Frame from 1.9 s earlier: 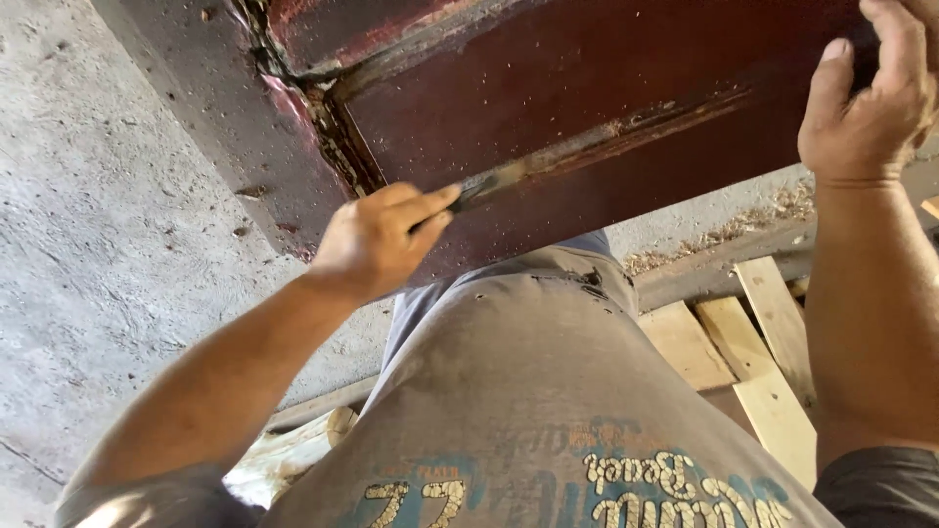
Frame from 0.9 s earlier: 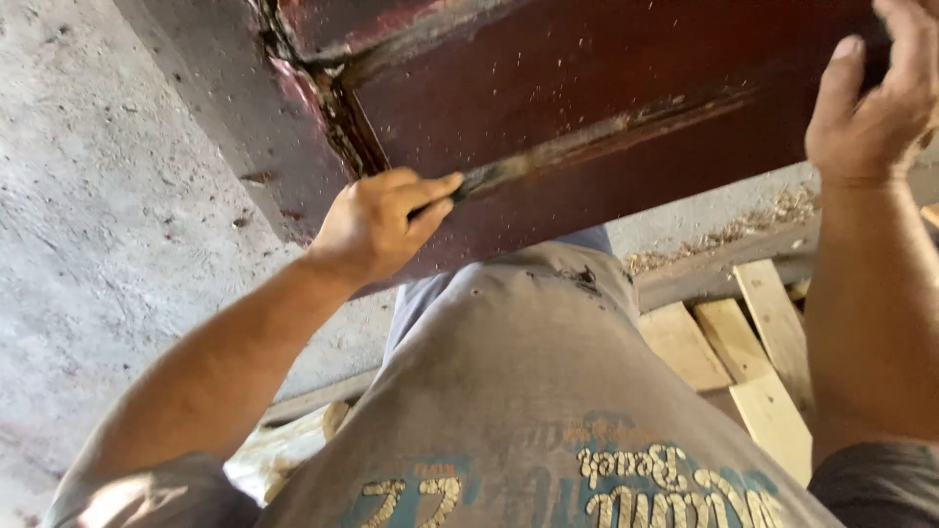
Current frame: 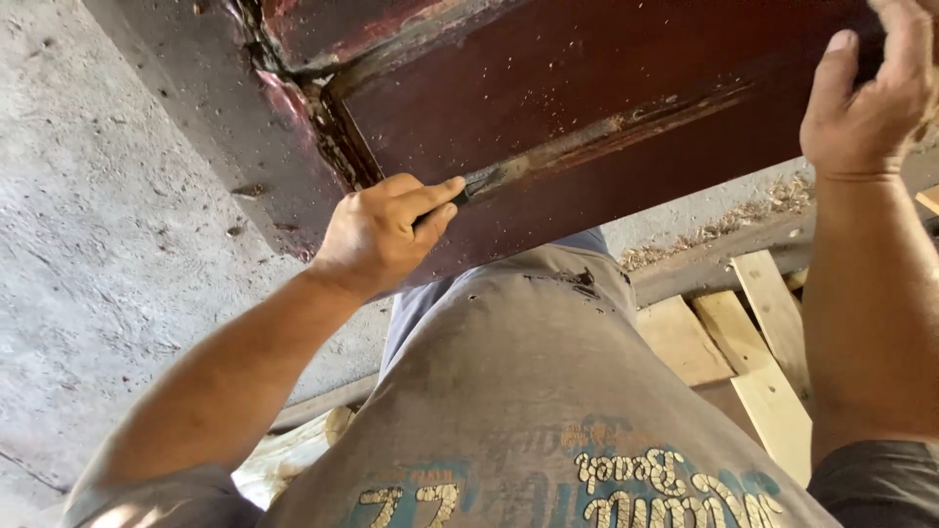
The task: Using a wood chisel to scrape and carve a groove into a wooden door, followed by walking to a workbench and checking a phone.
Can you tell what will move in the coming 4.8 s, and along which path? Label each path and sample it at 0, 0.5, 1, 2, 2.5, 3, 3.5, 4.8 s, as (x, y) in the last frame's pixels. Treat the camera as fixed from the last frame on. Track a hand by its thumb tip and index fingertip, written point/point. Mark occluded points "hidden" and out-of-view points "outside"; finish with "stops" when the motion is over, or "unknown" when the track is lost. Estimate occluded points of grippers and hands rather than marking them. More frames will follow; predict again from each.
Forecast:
wood chisel with a dark handle: (465, 192) (509, 178) (516, 189) (650, 132) (687, 116) (654, 139) (674, 123) (502, 265)
left hand: (450, 211)/(457, 183) (492, 200)/(500, 169) (503, 207)/(511, 172) (627, 154)/(634, 121) (664, 144)/(670, 112) (636, 162)/(638, 128) (652, 147)/(654, 113) (494, 287)/(491, 260)
right hand: (852, 38)/outside (860, 36)/outside (875, 31)/outside outside outside outside outside (713, 152)/(725, 123)

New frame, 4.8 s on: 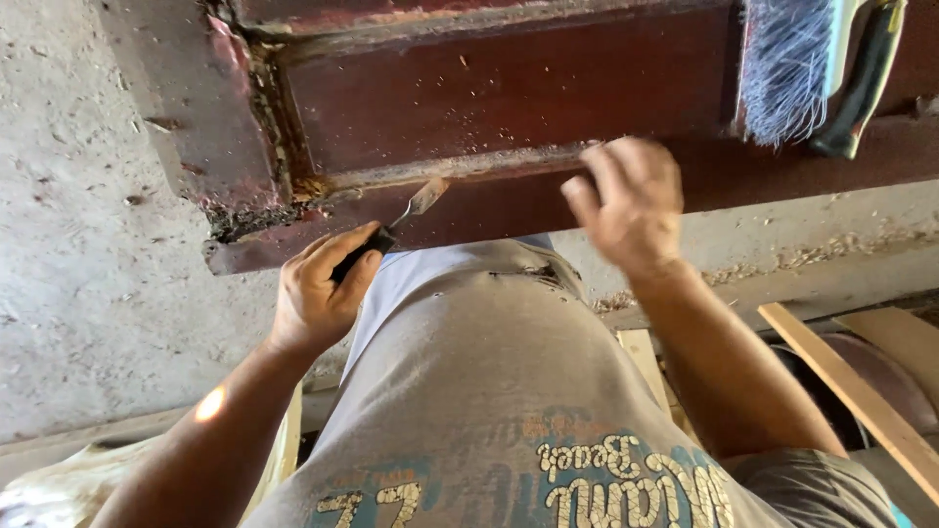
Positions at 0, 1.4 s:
wood chisel with a dark handle: (386, 236) (573, 217)
left hand: (373, 254)/(376, 230) (625, 219)/(580, 208)
right hand: (571, 185)/(581, 164) (737, 166)/(718, 102)

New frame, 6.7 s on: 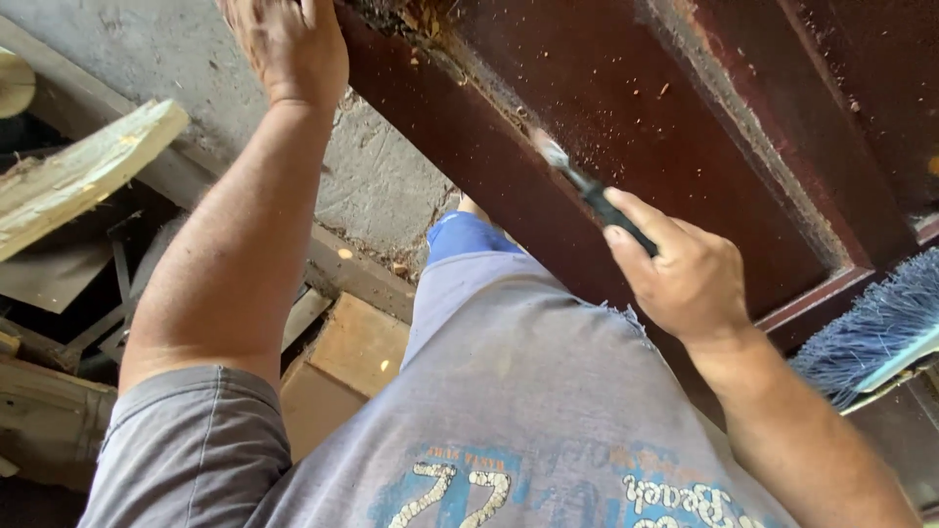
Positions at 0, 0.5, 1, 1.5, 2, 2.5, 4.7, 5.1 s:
wood chisel with a dark handle: (596, 195) (603, 209) (570, 176) (585, 196) (542, 162) (559, 166) (472, 269) (589, 267)
right hand: (616, 229)/(618, 196) (618, 240)/(623, 206) (594, 216)/(595, 180) (604, 230)/(607, 194) (557, 192)/(558, 153) (563, 219)/(588, 170) (498, 294)/(488, 253) (602, 304)/(611, 263)

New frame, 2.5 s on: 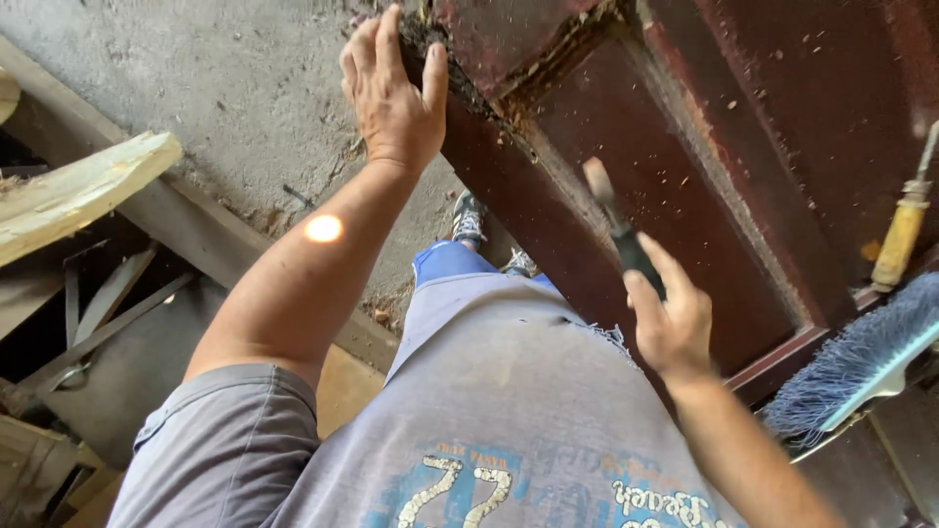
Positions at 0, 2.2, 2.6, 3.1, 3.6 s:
wood chisel with a dark handle: (624, 235) (547, 314) (642, 316) (689, 299) (677, 281)
left hand: (434, 51)/(392, 11) (475, 330)/(457, 338) (495, 272)/(491, 275) (500, 193)/(498, 177) (418, 60)/(350, 37)
right hand: (631, 276)/(643, 239) (570, 336)/(561, 301) (653, 346)/(659, 313) (705, 327)/(708, 302) (691, 307)/(689, 282)

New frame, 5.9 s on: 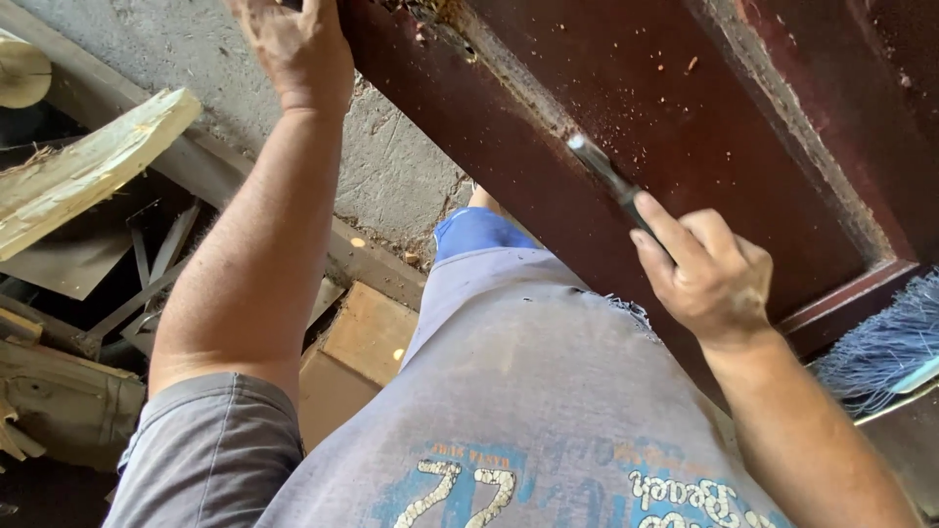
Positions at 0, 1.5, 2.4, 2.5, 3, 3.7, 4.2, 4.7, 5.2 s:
wood chisel with a dark handle: (627, 197) (593, 167) (563, 140) (567, 140) (588, 166) (554, 128) (552, 133) (571, 150) (578, 158)
left hand: (292, 18)/outside (290, 25)/outside (300, 30)/outside outside outside outside outside outside outside
right hand: (641, 225)/(647, 202) (607, 197)/(611, 169) (579, 177)/(585, 147) (581, 177)/(587, 146) (594, 197)/(601, 168) (571, 164)/(572, 136) (566, 168)/(569, 137) (579, 194)/(592, 154) (595, 189)/(602, 163)

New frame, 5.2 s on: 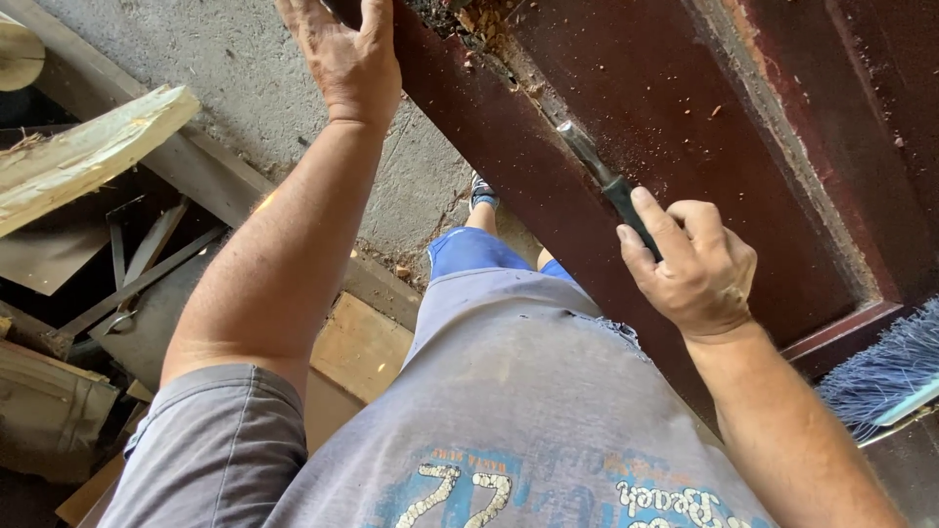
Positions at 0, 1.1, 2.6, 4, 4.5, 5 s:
wood chisel with a dark handle: (615, 189) (571, 135) (554, 122) (564, 133) (551, 120) (548, 111)
left hand: outside outside (358, 26)/outside outside unknown
right hand: (629, 219)/(638, 195) (582, 172)/(594, 145) (564, 159)/(577, 129) (573, 167)/(587, 138) (560, 157)/(574, 124) (559, 146)/(573, 116)

